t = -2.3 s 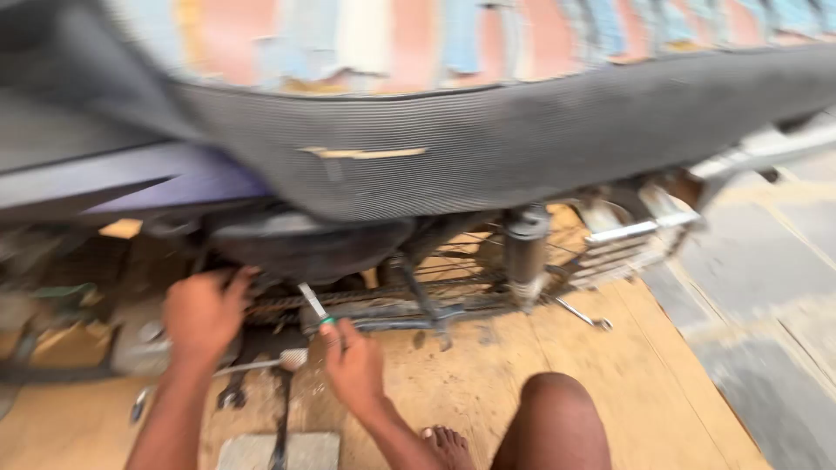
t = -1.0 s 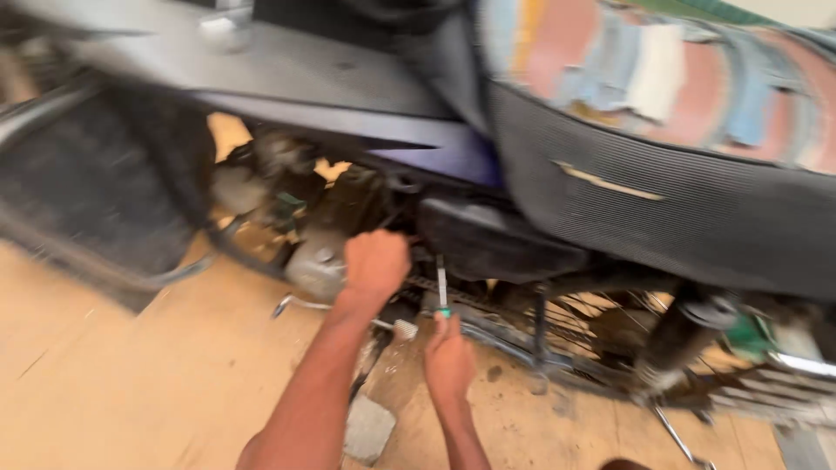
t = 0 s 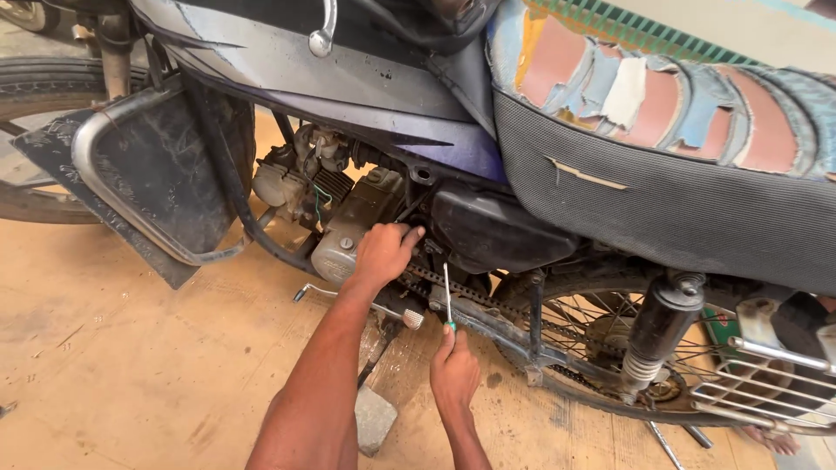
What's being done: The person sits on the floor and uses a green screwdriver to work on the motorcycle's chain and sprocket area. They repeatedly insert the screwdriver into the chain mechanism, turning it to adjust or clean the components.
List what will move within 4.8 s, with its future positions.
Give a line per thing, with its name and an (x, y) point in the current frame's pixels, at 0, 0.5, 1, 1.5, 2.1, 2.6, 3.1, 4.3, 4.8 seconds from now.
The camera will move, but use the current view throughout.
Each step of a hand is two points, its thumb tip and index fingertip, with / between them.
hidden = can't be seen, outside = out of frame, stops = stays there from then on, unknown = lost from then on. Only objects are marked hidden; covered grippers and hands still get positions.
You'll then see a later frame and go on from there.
green-handled screwdriver: (451, 321) (447, 300) (428, 311) (447, 310) (446, 305) (435, 316) (456, 317) (416, 379) outside
left hand: (422, 230)/(414, 242) (425, 227)/(419, 230) (416, 242)/(410, 241) (426, 233)/(416, 238) (424, 230)/(413, 238) (420, 241)/(418, 243) (425, 237)/(406, 248) (387, 271)/(382, 263) (354, 372)/(356, 368)
right hand: (448, 328)/(447, 344) (443, 304)/(443, 318) (427, 315)/(427, 319) (445, 317)/(440, 332) (445, 309)/(438, 320) (435, 322)/(431, 331) (455, 323)/(452, 329) (417, 377)/(434, 394) outside

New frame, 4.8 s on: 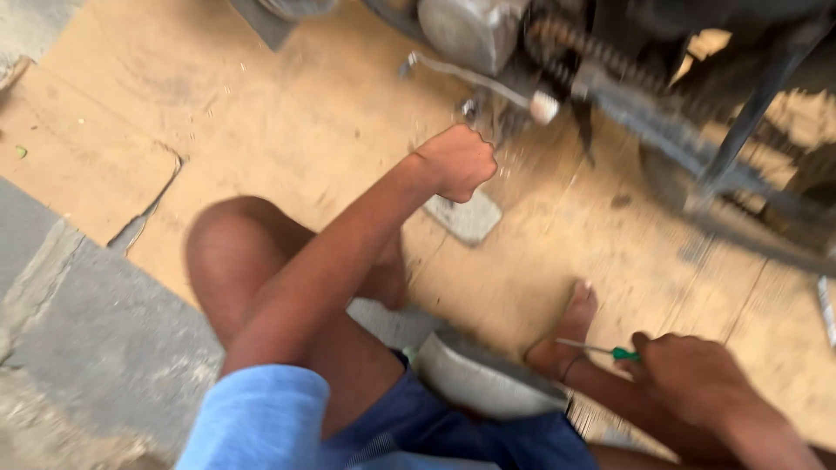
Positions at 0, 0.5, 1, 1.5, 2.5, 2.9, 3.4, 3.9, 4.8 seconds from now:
green-handled screwdriver: (617, 352) (639, 341) (637, 333) (631, 342) (675, 239) (690, 206) (700, 224) (722, 244) (688, 241)
left hand: (458, 180)/(461, 175) (431, 256)/(428, 259) (463, 280)/(459, 284) (470, 290)/(466, 291) (573, 149)/(573, 137) (565, 156)/(563, 140) (593, 146)/(603, 130) (612, 140)/(626, 131) (607, 133)/(615, 133)
right hand: (622, 364)/(643, 360) (654, 358)/(687, 362) (651, 350)/(683, 349) (644, 356)/(667, 356) (674, 254)/(720, 266) (694, 225)/(730, 242) (705, 243)/(732, 251) (731, 264)/(759, 273) (709, 258)/(694, 271)

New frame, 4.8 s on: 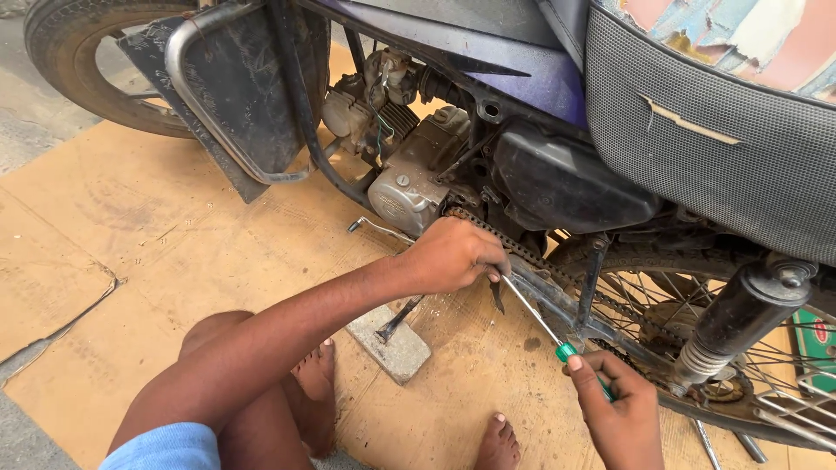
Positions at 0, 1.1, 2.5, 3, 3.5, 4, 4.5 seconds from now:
green-handled screwdriver: (562, 349) (550, 330) (508, 351) (513, 354) (519, 352) (523, 356) (501, 317)
left hand: (497, 272)/(502, 272) (493, 259)/(504, 255) (474, 272)/(509, 267) (485, 291)/(516, 282) (505, 290)/(520, 273) (530, 280)/(531, 267) (516, 257)/(517, 248)
right hand: (575, 360)/(570, 372) (578, 345)/(557, 365) (509, 326)/(501, 328) (521, 312)/(520, 287) (528, 314)/(527, 288) (528, 304)/(531, 279) (513, 267)/(518, 249)

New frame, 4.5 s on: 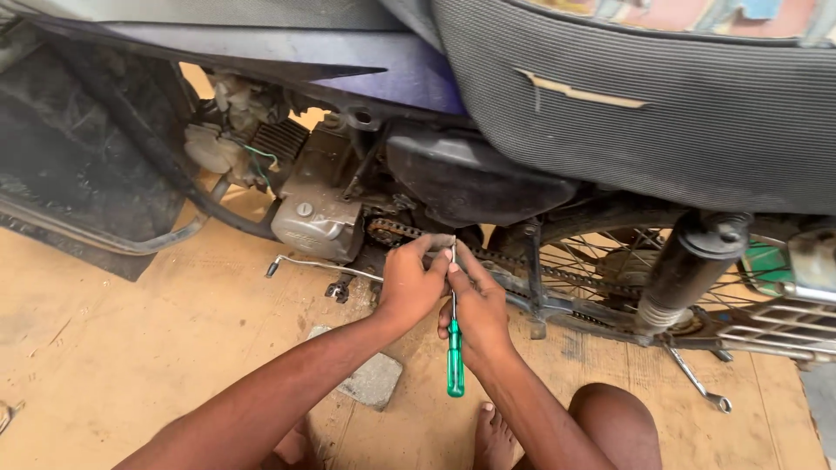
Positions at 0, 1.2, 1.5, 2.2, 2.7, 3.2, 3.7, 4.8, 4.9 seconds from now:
green-handled screwdriver: (455, 321) (433, 293) (432, 291) (429, 284) (428, 279) (425, 272) (415, 265) (410, 262) (409, 263)
left hand: (451, 256)/(451, 244) (430, 228)/(436, 219) (431, 226)/(435, 218) (430, 220)/(434, 220) (431, 243)/(406, 277) (426, 302)/(414, 306) (420, 300)/(393, 278) (383, 315)/(390, 281) (379, 316)/(387, 283)
right hand: (452, 266)/(453, 242) (440, 242)/(439, 221) (440, 240)/(436, 220) (439, 229)/(425, 237) (442, 226)/(427, 231) (442, 222)/(422, 226) (413, 258)/(408, 264) (405, 262)/(403, 266) (412, 264)/(408, 260)

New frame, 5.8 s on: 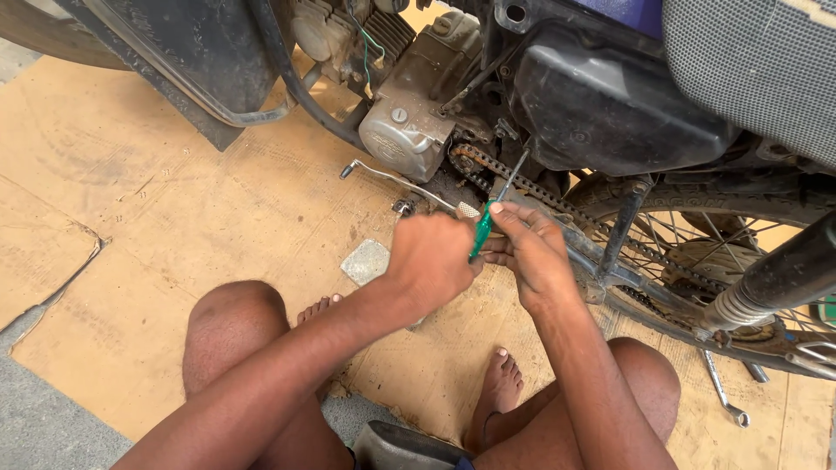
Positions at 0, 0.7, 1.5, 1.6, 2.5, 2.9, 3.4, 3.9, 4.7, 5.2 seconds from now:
green-handled screwdriver: (492, 206) (494, 204) (493, 206) (494, 203) (494, 202) (491, 207) (495, 205) (494, 204) (456, 210) (455, 204)
left hand: (477, 260)/(458, 248) (464, 248)/(453, 234) (449, 260)/(456, 243) (450, 265)/(463, 240) (447, 263)/(455, 244) (450, 257)/(465, 232) (488, 242)/(473, 245) (468, 268)/(448, 267) (406, 253)/(408, 235) unknown
right hand: (497, 208)/(493, 208) (491, 216)/(502, 205) (481, 212)/(482, 213) (485, 211)/(484, 209) (487, 210)/(484, 213) (486, 217)/(484, 207) (492, 215)/(487, 201) (496, 220)/(490, 202) (472, 221)/(469, 214) (449, 213)/(447, 210)

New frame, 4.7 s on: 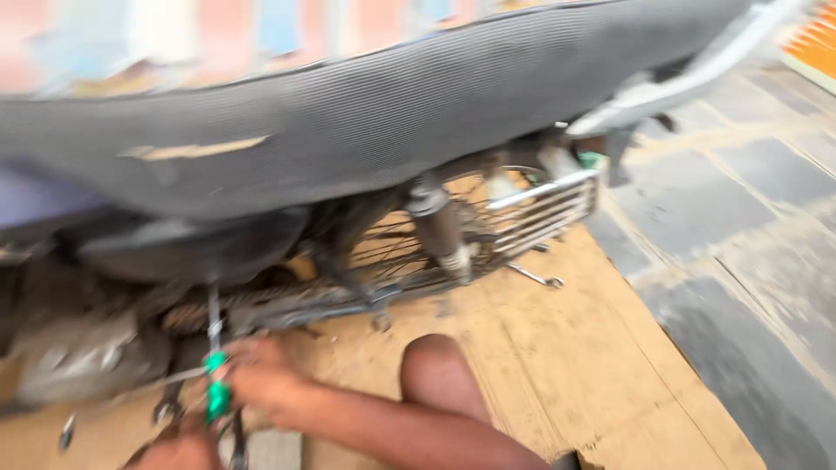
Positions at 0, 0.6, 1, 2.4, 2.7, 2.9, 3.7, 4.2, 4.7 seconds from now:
green-handled screwdriver: (216, 355) (190, 365) (184, 360) (195, 367) (193, 363) (194, 362) (218, 350) (204, 352) (224, 357)
right hand: (215, 366)/(213, 359) (185, 381)/(191, 373) (175, 381)/(188, 374) unknown

